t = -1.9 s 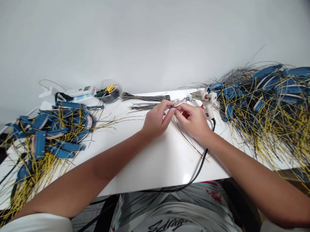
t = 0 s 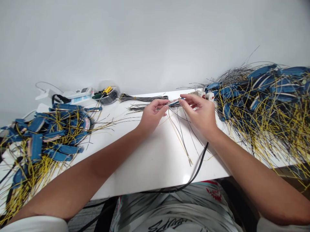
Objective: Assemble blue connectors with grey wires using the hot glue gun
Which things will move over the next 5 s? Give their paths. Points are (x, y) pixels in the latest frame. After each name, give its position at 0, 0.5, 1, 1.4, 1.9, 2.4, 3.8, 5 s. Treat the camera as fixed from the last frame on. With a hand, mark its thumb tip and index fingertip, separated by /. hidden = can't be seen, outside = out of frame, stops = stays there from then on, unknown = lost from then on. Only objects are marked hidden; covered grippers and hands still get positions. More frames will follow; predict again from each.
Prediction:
white hot glue gun: (203, 97) (203, 97) (203, 97) (203, 97) (203, 97) (205, 98) (209, 103) (209, 103)
left hand: (169, 106)/(170, 103) (169, 106)/(170, 103) (169, 106)/(171, 104) (168, 105)/(169, 105) (168, 106)/(172, 107) (169, 105)/(169, 106) (171, 107)/(168, 109) (172, 107)/(169, 110)
right hand: (181, 102)/(179, 97) (179, 102)/(179, 97) (184, 100)/(180, 98) (182, 102)/(179, 102) (184, 102)/(180, 102) (187, 100)/(188, 97) (175, 113)/(175, 117) (174, 113)/(177, 118)

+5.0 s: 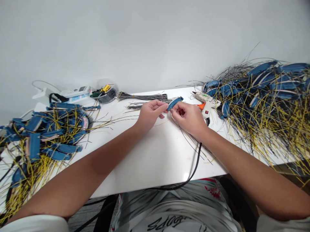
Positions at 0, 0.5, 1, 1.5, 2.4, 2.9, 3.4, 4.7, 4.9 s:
left hand: (170, 105)/(167, 108) (167, 104)/(165, 106) (167, 104)/(165, 105) (168, 105)/(166, 107) (165, 103)/(163, 106) (166, 104)/(169, 103) (166, 102)/(168, 100) stops
right hand: (172, 112)/(175, 116) (173, 111)/(173, 113) (172, 112)/(172, 113) (174, 113)/(175, 116) (170, 114)/(173, 116) (170, 112)/(173, 114) (174, 111)/(173, 110) (173, 109)/(174, 114) (174, 109)/(176, 114)

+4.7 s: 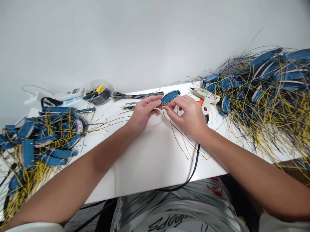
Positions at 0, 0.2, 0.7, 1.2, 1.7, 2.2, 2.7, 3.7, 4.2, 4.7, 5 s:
left hand: (162, 102)/(165, 98) (162, 102)/(165, 98) (161, 103)/(164, 99) (161, 104)/(165, 101) (164, 103)/(164, 105) (165, 104)/(166, 103) (164, 102)/(165, 103) (161, 102)/(163, 102) (162, 102)/(164, 106) stops
right hand: (169, 108)/(170, 113) (171, 108)/(173, 113) (169, 108)/(170, 108) (168, 109)/(172, 115) (168, 111)/(172, 116) (169, 111)/(175, 118) (204, 113)/(204, 107) (165, 109)/(170, 117) (168, 112)/(175, 118) (169, 115)/(174, 118) (169, 114)/(172, 117)

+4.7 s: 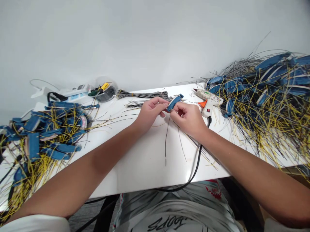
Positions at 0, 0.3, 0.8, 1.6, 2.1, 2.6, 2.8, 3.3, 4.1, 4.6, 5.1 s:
left hand: (169, 105)/(169, 105) (169, 105)/(170, 105) (171, 106)/(172, 102) (171, 107)/(173, 102) (174, 110)/(174, 102) (174, 109)/(174, 102) (173, 108)/(173, 102) (171, 105)/(172, 102) (174, 109)/(173, 102) (172, 107)/(172, 101) (170, 106)/(172, 102)
right hand: (173, 114)/(178, 118) (173, 113)/(176, 117) (174, 110)/(174, 116) (176, 110)/(176, 113) (176, 110)/(177, 113) (176, 110)/(176, 113) (176, 110)/(176, 113) (175, 109)/(175, 112) (176, 109)/(175, 112) (175, 109)/(174, 112) (174, 109)/(176, 113)

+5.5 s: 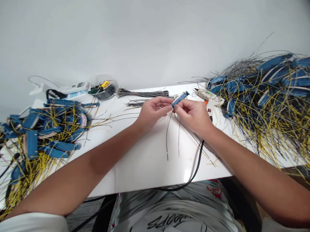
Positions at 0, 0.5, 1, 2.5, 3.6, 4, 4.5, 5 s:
blue connector with wires: (180, 99) (180, 99) (178, 98) (170, 111) (167, 109) stops
left hand: (174, 108)/(173, 102) (174, 108)/(174, 102) (172, 103)/(170, 104) (172, 105)/(173, 101) (169, 103)/(172, 101) (173, 107)/(174, 100) (172, 105)/(172, 101) (171, 104)/(172, 102)
right hand: (177, 108)/(180, 115) (177, 108)/(179, 116) (174, 109)/(177, 115) (176, 106)/(177, 110) stops

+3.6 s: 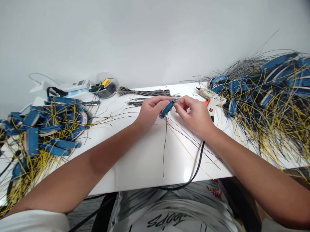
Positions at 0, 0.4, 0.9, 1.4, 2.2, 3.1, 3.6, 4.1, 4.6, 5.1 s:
left hand: (170, 102)/(173, 100) (175, 106)/(175, 99) (173, 104)/(173, 100) (172, 103)/(173, 101) (172, 103)/(172, 108) (173, 104)/(173, 98) (171, 102)/(168, 95) stops
right hand: (176, 106)/(176, 109) (178, 105)/(178, 107) (176, 107)/(177, 110) (176, 107)/(177, 110) (176, 108)/(178, 112) (183, 106)/(182, 105) (177, 108)/(179, 114) (178, 110)/(177, 113) (175, 109)/(179, 108) (172, 112)/(176, 119)

